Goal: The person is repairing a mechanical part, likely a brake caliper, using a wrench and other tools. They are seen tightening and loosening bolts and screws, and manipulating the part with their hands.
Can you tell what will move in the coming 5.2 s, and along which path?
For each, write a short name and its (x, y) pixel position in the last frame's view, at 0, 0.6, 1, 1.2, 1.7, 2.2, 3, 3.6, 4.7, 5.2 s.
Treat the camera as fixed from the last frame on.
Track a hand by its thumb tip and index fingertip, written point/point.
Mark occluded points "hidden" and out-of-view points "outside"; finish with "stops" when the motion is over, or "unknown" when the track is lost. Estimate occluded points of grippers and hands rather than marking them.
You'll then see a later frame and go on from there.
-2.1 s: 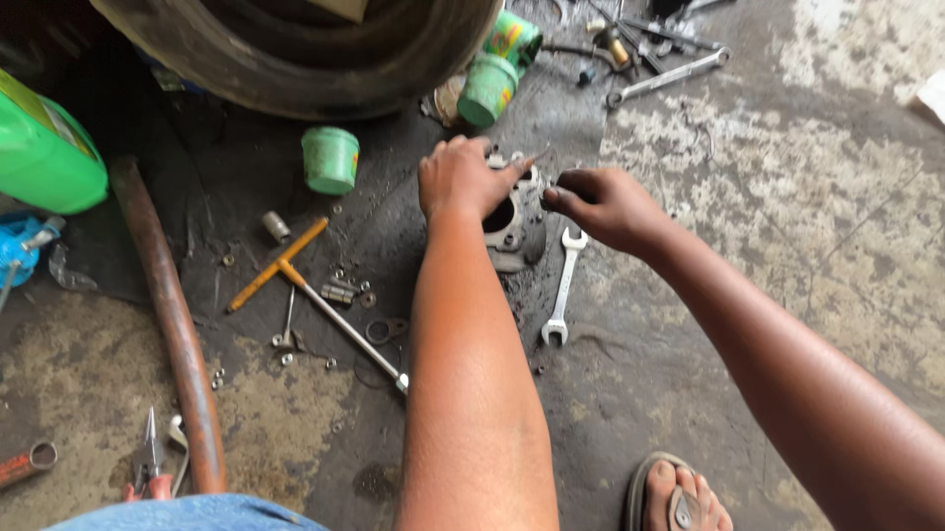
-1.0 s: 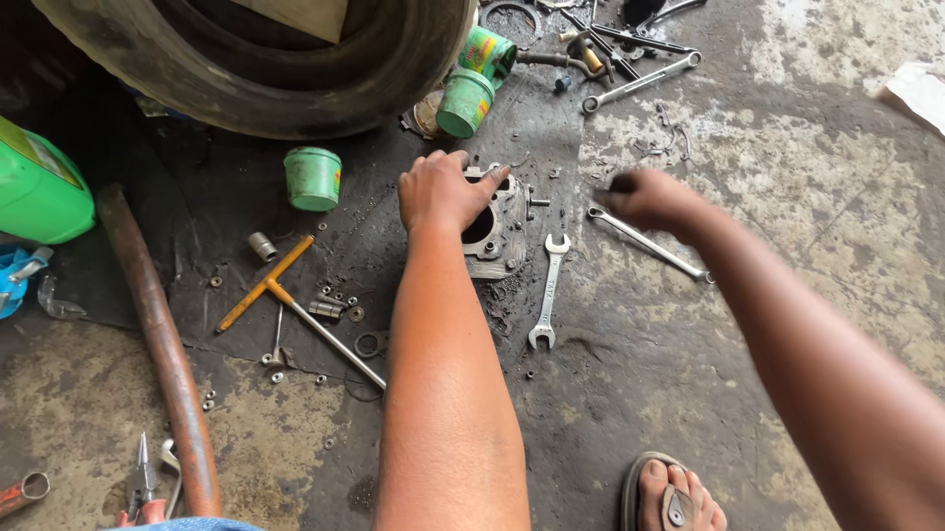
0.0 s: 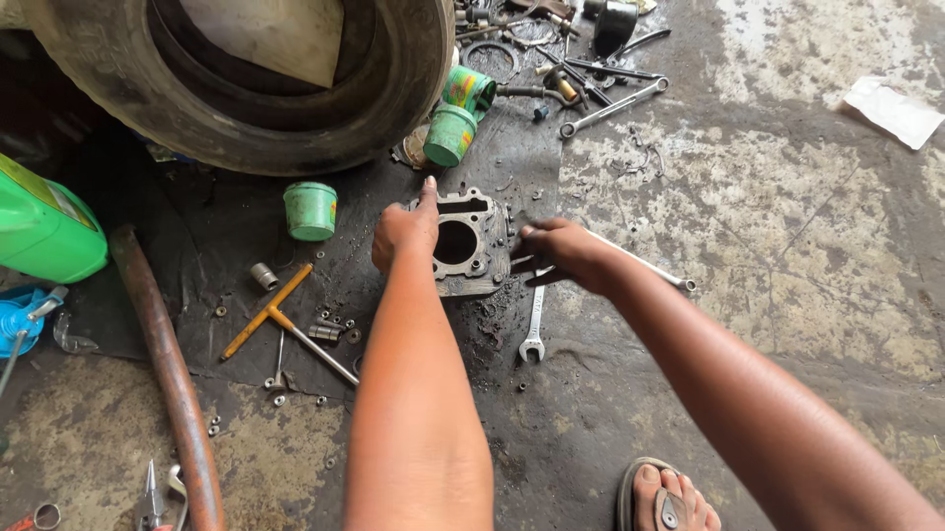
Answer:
metal engine cylinder block: (462, 243) (501, 245) (473, 242) (459, 245) (456, 246) (463, 247) (458, 241) (453, 252) (458, 248) (451, 244)
small flat scraper blade: (524, 235) (564, 226) (554, 213) (539, 203) (540, 205) (504, 209) (493, 200) (499, 186) (499, 210) (482, 209)
left hand: (433, 179)/(404, 213) (410, 136)/(426, 173) (400, 185)/(407, 206) (389, 222)/(384, 235) (376, 216)/(366, 230) (436, 177)/(411, 200) (456, 185)/(419, 198) (413, 181)/(405, 198) (436, 190)/(420, 194) (426, 188)/(417, 193)
right hand: (526, 229)/(518, 245) (560, 234)/(542, 239) (551, 217)/(539, 230) (536, 207)/(527, 220) (538, 210)/(527, 221) (504, 224)/(519, 225) (500, 216)/(514, 220) (495, 181)/(504, 184) (496, 205)/(509, 208) (476, 208)/(492, 215)

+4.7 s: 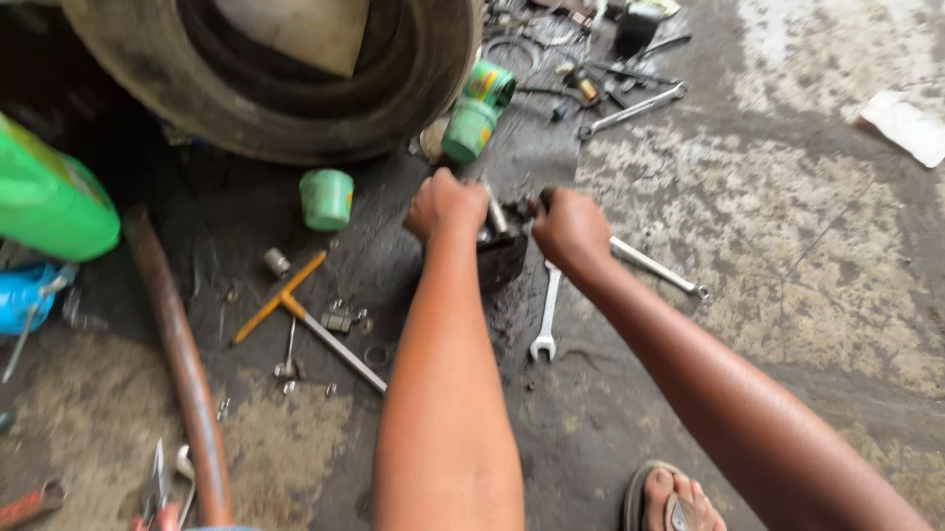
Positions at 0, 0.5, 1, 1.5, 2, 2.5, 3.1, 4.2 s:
small flat scraper blade: (533, 207) (517, 204) (533, 200) (528, 202) (524, 178) (523, 193) (526, 197) hidden
left hand: (473, 182)/(454, 186) (463, 180)/(452, 185) (463, 182)/(449, 190) (447, 176)/(445, 208) stops
right hand: (531, 201)/(543, 205) (512, 203)/(526, 211) (535, 195)/(549, 193) (536, 197)/(537, 195) (526, 168)/(535, 175) (526, 198)/(539, 202) (532, 199)/(535, 206) (520, 211)/(518, 202)

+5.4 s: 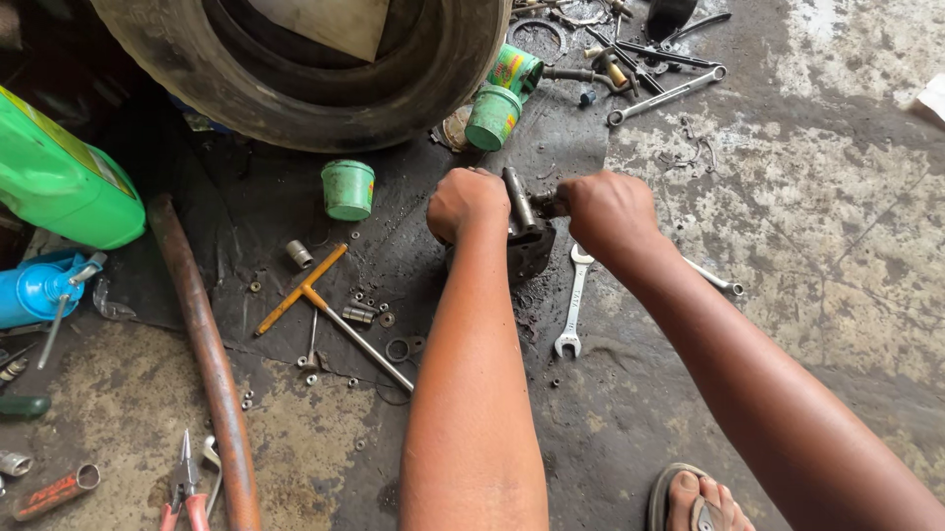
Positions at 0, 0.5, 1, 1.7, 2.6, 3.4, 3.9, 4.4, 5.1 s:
small flat scraper blade: hidden hidden hidden hidden hidden hidden (542, 209) (556, 206) (562, 198)
left hand: (479, 168)/(477, 199) (478, 167)/(473, 195) (491, 167)/(478, 191) (495, 162)/(481, 181) stops
right hand: (582, 200)/(569, 209) (586, 202)/(575, 207) (576, 211)/(574, 216) (563, 224)/(556, 222) (554, 196)/(553, 181) (544, 217)/(550, 206) (540, 205)/(550, 193) (550, 198)/(553, 199) (556, 191)/(569, 202)

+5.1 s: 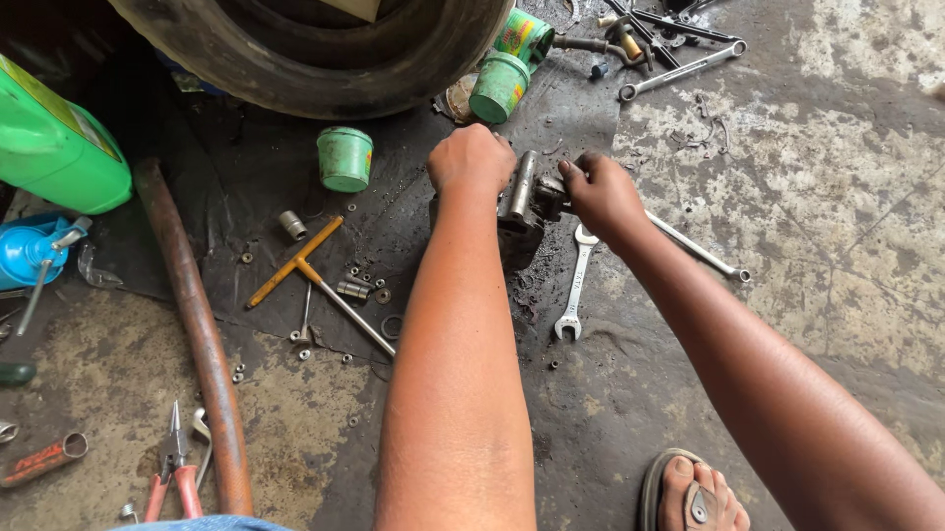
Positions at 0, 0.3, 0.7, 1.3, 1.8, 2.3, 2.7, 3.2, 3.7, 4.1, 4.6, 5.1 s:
small flat scraper blade: (565, 171) (570, 154) (555, 181) (543, 193) (542, 201) (540, 194) hidden hidden hidden hidden hidden hidden
left hand: (498, 135)/(481, 151) (498, 135)/(482, 151) (501, 136)/(483, 152) (499, 137)/(481, 152) (499, 137)/(480, 153) (499, 136)/(479, 151) (500, 138)/(483, 155) (503, 141)/(487, 158) (502, 149)/(488, 162) (505, 155)/(493, 168) stops
right hand: (560, 163)/(573, 175) (569, 154)/(574, 149) (564, 199)/(567, 171) (543, 209)/(556, 176) (544, 213)/(558, 186) (538, 191)/(563, 180) (539, 193)/(556, 192) (537, 195)/(551, 194) (532, 209)/(545, 202) (532, 211)/(542, 205) (534, 203)/(546, 201) (538, 198)/(550, 198)

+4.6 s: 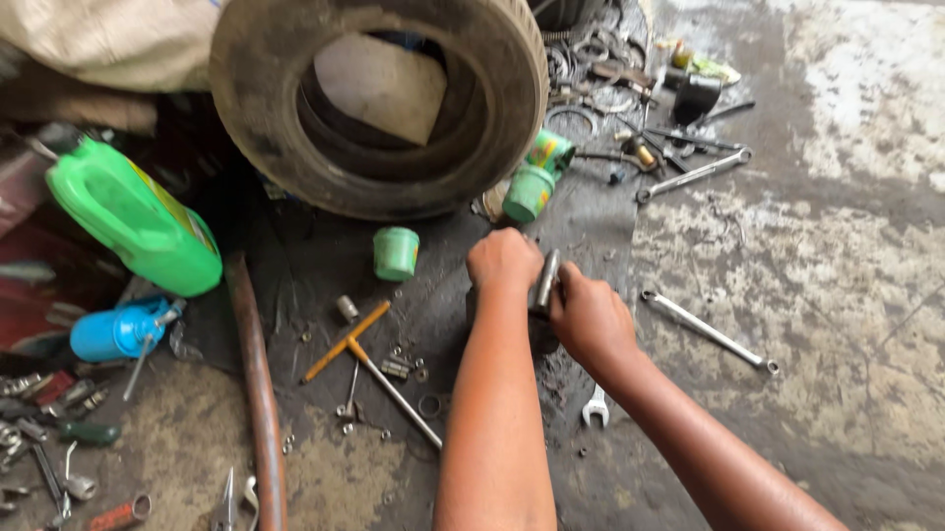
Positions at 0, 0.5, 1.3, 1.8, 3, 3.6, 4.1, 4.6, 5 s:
small flat scraper blade: hidden hidden hidden (585, 251) hidden hidden hidden (564, 256) (566, 268)
right hand: (551, 286)/(563, 284) (555, 282)/(566, 281) (556, 299)/(567, 296) (580, 251)/(606, 253) (575, 282)/(569, 272) (565, 278)/(570, 273) (579, 273)/(572, 260) (577, 263)/(581, 258) (590, 281)/(579, 267)

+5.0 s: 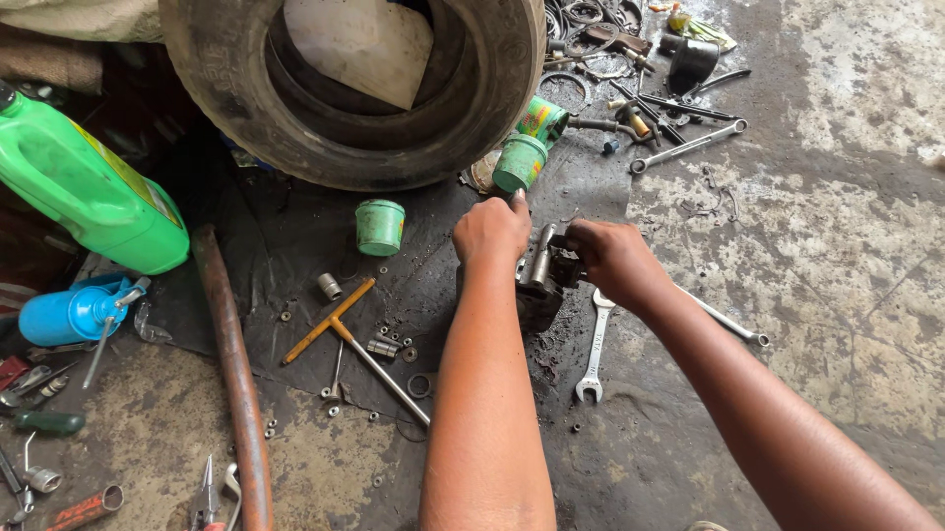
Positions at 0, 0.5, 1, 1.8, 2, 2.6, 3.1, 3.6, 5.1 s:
metal engine cylinder block: (527, 283) (525, 281) (545, 279) (555, 278) (551, 279) (556, 278) (560, 273) (540, 268) (541, 275)
small flat scraper blade: (560, 242) (551, 230) (568, 221) (619, 247) (631, 253) (636, 270) (644, 269) (603, 245) (608, 253)
left hand: (520, 191)/(500, 220) (518, 189)/(497, 219) (516, 189)/(508, 222) (615, 215)/(561, 206) (613, 216)/(573, 221) (620, 216)/(582, 224) (636, 225)/(596, 222) (586, 193)/(559, 206) (579, 195)/(545, 204)
right hand: (585, 256)/(573, 242) (562, 238)/(558, 235) (580, 222)/(582, 224) (650, 285)/(627, 270) (661, 267)/(649, 250) (657, 292)/(644, 274) (654, 279)/(664, 281) (623, 274)/(612, 247) (627, 267)/(635, 263)

